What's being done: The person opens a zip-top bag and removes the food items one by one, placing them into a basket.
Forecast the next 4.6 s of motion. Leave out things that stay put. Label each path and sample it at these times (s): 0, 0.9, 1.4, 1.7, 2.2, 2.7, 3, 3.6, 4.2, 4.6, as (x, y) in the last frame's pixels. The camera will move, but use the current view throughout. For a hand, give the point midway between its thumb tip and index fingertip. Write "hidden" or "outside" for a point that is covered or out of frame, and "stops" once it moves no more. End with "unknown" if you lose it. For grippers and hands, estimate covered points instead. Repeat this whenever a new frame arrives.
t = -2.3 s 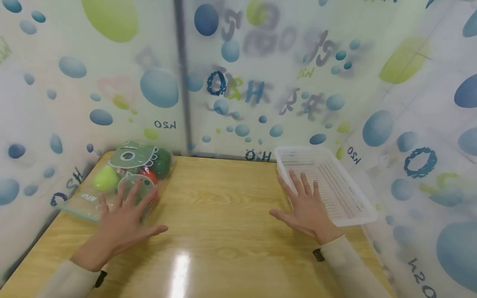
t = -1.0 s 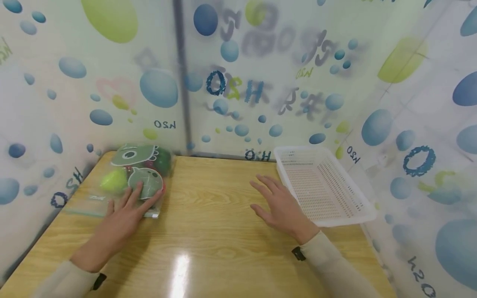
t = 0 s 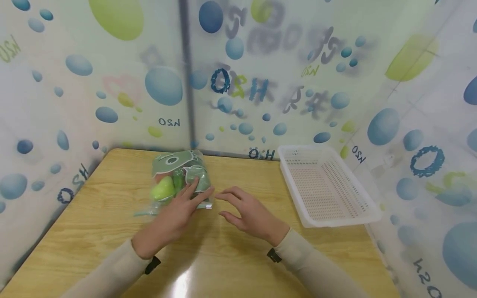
clear zip-top bag with green print: (177, 180) (208, 178) (209, 179) (208, 180) (210, 178) stops
left hand: (200, 199) (227, 201) (231, 204) (227, 210) (227, 207) (224, 207) (217, 207) (205, 207) (187, 208) (174, 206)
right hand: (213, 206) (230, 206) (232, 207) (230, 207) (230, 206) (228, 207) (230, 205) (233, 202) (238, 196) (241, 191)

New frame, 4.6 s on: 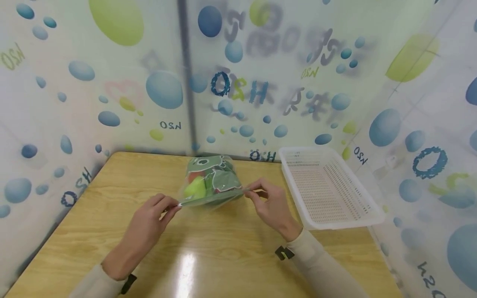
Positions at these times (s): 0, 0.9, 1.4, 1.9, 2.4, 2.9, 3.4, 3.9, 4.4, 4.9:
clear zip-top bag with green print: (212, 181) (213, 182) (215, 181) (217, 184) (217, 185) (210, 190) (202, 193) (195, 196) stops
dark green cucumber: hidden hidden hidden hidden hidden (223, 189) (223, 189) (223, 189) (215, 182) (215, 182)
left hand: (175, 209) (168, 212) (194, 200) (219, 195) (218, 191) (210, 190) (200, 191) (193, 195) (194, 190) (201, 186)
right hand: (241, 193) (247, 189) (246, 191) (247, 194) (244, 195) (239, 192) (224, 204) (212, 202) (213, 179) (211, 181)

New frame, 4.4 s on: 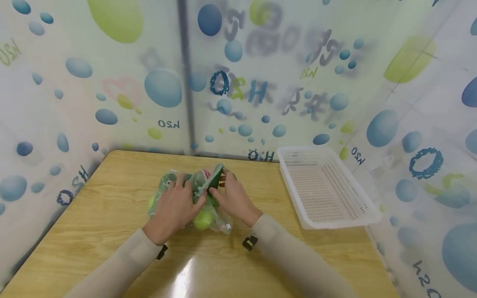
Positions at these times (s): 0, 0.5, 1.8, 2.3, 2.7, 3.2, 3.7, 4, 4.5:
dark green cucumber: (215, 180) (216, 181) (221, 184) (231, 178) (257, 170) (297, 164) (317, 176) (317, 183) (318, 186)
right hand: (212, 178) (210, 180) (218, 179) (229, 171) (254, 161) (293, 154) (310, 168) (311, 177) (314, 178)

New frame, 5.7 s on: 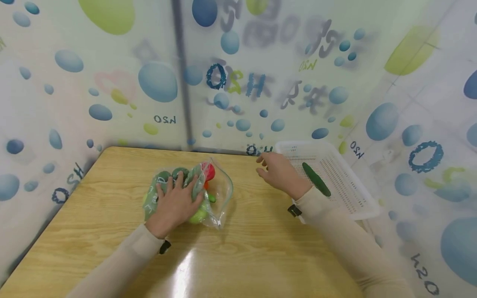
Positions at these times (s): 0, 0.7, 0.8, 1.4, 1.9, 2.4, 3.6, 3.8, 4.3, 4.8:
green chili pepper: (211, 198) (211, 198) (210, 198) (208, 201) (209, 201) (208, 194) (252, 170) (272, 161) (315, 159) (320, 167)
left hand: (196, 183) (192, 183) (190, 181) (190, 181) (190, 180) (187, 179) stops
right hand: (252, 167) (208, 199) (204, 201) (198, 200) (197, 199) (202, 194) (257, 168) (277, 161) (321, 164) (327, 172)

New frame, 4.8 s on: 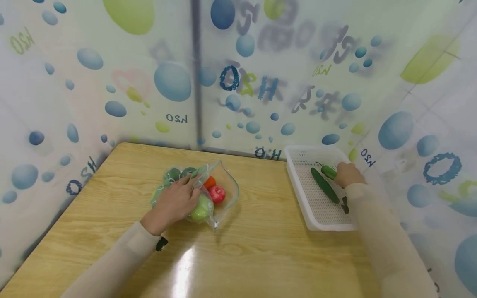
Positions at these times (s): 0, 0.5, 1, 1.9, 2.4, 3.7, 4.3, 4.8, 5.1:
green chili pepper: (329, 172) (327, 177) (328, 179) (332, 182) stops
small red apple: (217, 194) (217, 194) (217, 194) (217, 194) (217, 194) (215, 195) (220, 193) (226, 190) (236, 185)
right hand: (336, 178) (333, 181) (318, 173) (266, 173) (222, 195) (210, 195) (214, 194) (219, 191) (229, 187)

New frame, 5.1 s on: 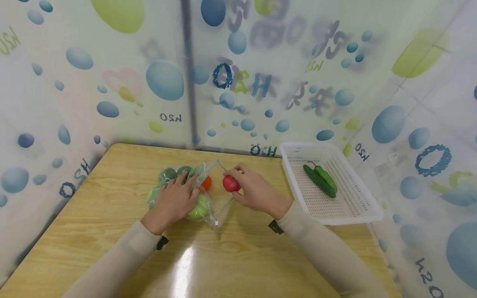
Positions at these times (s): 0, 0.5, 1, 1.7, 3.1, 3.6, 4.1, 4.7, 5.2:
small red apple: (231, 183) (259, 173) (288, 164) (299, 159) (295, 169) stops
left hand: (194, 179) (193, 179) (186, 188) (185, 189) (195, 201) (196, 199) (195, 199) (195, 197) (193, 194)
right hand: (224, 185) (251, 174) (281, 164) (293, 160) (289, 165) (285, 157) (252, 169) (215, 193) (210, 201)

